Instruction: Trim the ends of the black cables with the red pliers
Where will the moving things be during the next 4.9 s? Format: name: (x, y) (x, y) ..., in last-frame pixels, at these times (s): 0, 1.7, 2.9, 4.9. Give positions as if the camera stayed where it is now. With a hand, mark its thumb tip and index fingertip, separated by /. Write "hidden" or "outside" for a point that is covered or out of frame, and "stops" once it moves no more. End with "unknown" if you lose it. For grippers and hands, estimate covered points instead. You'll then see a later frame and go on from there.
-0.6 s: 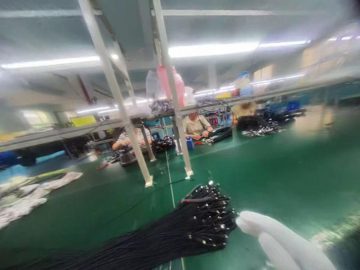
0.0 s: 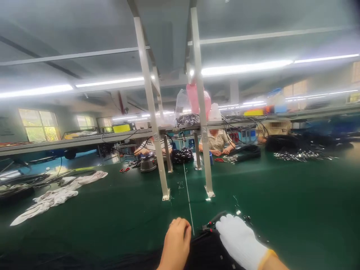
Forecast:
red and black pliers: (213, 224) (226, 192) hidden (226, 202)
left hand: (188, 227)/(192, 236) (188, 220)/(193, 225) (184, 196)/(185, 189) (181, 226)/(189, 232)
right hand: (228, 233)/(222, 235) (226, 201)/(224, 198) unknown

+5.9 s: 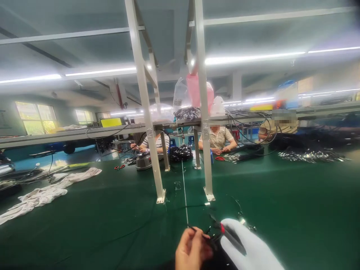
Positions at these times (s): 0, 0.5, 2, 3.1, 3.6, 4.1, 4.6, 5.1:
red and black pliers: (222, 229) (212, 237) (212, 233) (214, 233) (215, 235) stops
single black cable: (160, 212) (136, 211) hidden hidden (135, 213) (133, 216) stops
left hand: (201, 230)/(202, 237) (188, 224)/(185, 228) unknown
right hand: (224, 236)/(221, 228) (229, 245)/(217, 228) (224, 238)/(221, 217) (232, 234)/(222, 217) (229, 238)/(224, 226) (231, 234)/(221, 217) (227, 237)/(222, 215) (229, 235)/(225, 223)

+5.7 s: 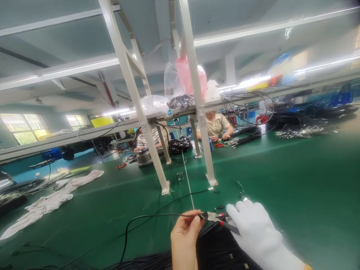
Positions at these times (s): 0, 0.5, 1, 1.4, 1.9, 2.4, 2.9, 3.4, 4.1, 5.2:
red and black pliers: (221, 219) (217, 222) (217, 220) (219, 217) (219, 219) (218, 222) (220, 225) (220, 228) (221, 228) (224, 228)
single black cable: (133, 219) (147, 249) (129, 215) (147, 202) (148, 207) (148, 209) (149, 209) (149, 208) (147, 210) (144, 209)
left hand: (201, 214)/(197, 213) (197, 216)/(195, 214) (192, 210)/(190, 210) (195, 213)/(196, 207) (201, 217)/(202, 211) (202, 219)/(203, 214) (204, 222)/(204, 219) (203, 225)/(205, 222) (205, 227)/(205, 224) (202, 224)/(201, 223)
right hand: (232, 213)/(230, 214) (227, 223)/(228, 223) (228, 221)/(224, 207) (231, 215)/(225, 200) (231, 216)/(223, 198) (230, 217)/(222, 199) (230, 218)/(222, 202) (229, 223)/(225, 210) (227, 225)/(222, 205) (231, 224)/(233, 225)

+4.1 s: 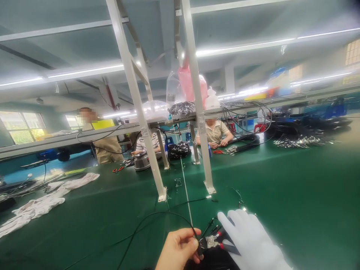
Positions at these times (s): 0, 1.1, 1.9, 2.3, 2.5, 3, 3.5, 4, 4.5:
red and black pliers: (219, 240) (222, 241) (224, 230) (221, 232) (221, 230) stops
single black cable: (143, 218) (140, 216) (136, 212) (134, 211) (132, 214) (129, 214) (128, 215) (128, 219) (128, 223)
left hand: (203, 239)/(203, 235) (199, 236)/(199, 234) (193, 224)/(192, 226) (193, 222)/(192, 223) (193, 222)/(193, 225) (191, 220)/(191, 222) (192, 221)/(191, 222) (193, 223)/(193, 223) (194, 223)/(194, 222)
right hand: (226, 238)/(221, 215) (229, 237)/(232, 237) (230, 228)/(230, 223) (227, 231)/(223, 215) (227, 232)/(223, 214) (226, 231)/(224, 211) stops

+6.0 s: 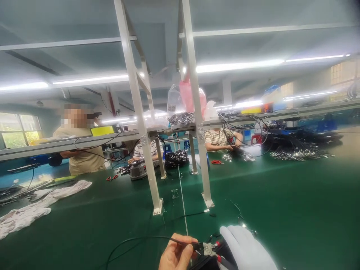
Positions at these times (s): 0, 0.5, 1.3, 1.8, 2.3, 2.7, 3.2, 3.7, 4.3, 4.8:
red and black pliers: (219, 251) (219, 254) hidden hidden (226, 257) (221, 252) (211, 253) (212, 255) (216, 258) (216, 256)
single black cable: (120, 242) (120, 242) (121, 235) (125, 234) (129, 234) (123, 241) outside outside (118, 246) (136, 238)

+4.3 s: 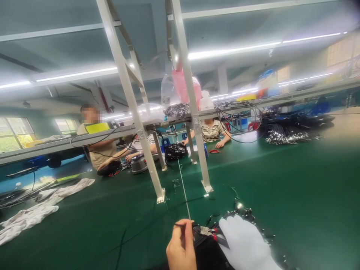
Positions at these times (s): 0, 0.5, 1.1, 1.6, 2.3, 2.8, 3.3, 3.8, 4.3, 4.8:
red and black pliers: (214, 233) (214, 232) (215, 234) (218, 236) (223, 238) (222, 229) (217, 232) (220, 231) (224, 217) (228, 206)
single black cable: (125, 231) (142, 223) (145, 218) (145, 220) (149, 230) (151, 226) (147, 232) (152, 234) hidden hidden
left hand: (191, 222)/(191, 223) (187, 219)/(187, 224) (193, 222)/(196, 232) (193, 220)/(200, 233) (208, 238)/(201, 250) (205, 228)/(205, 239) (202, 224)/(200, 238) (200, 233)/(197, 254) unknown
right hand: (220, 229)/(226, 233) (220, 230)/(218, 218) (220, 230)/(218, 214) (220, 232)/(219, 217) (225, 243)/(233, 250) (221, 240)/(232, 249) (219, 231)/(226, 241) (221, 231)/(225, 230) unknown

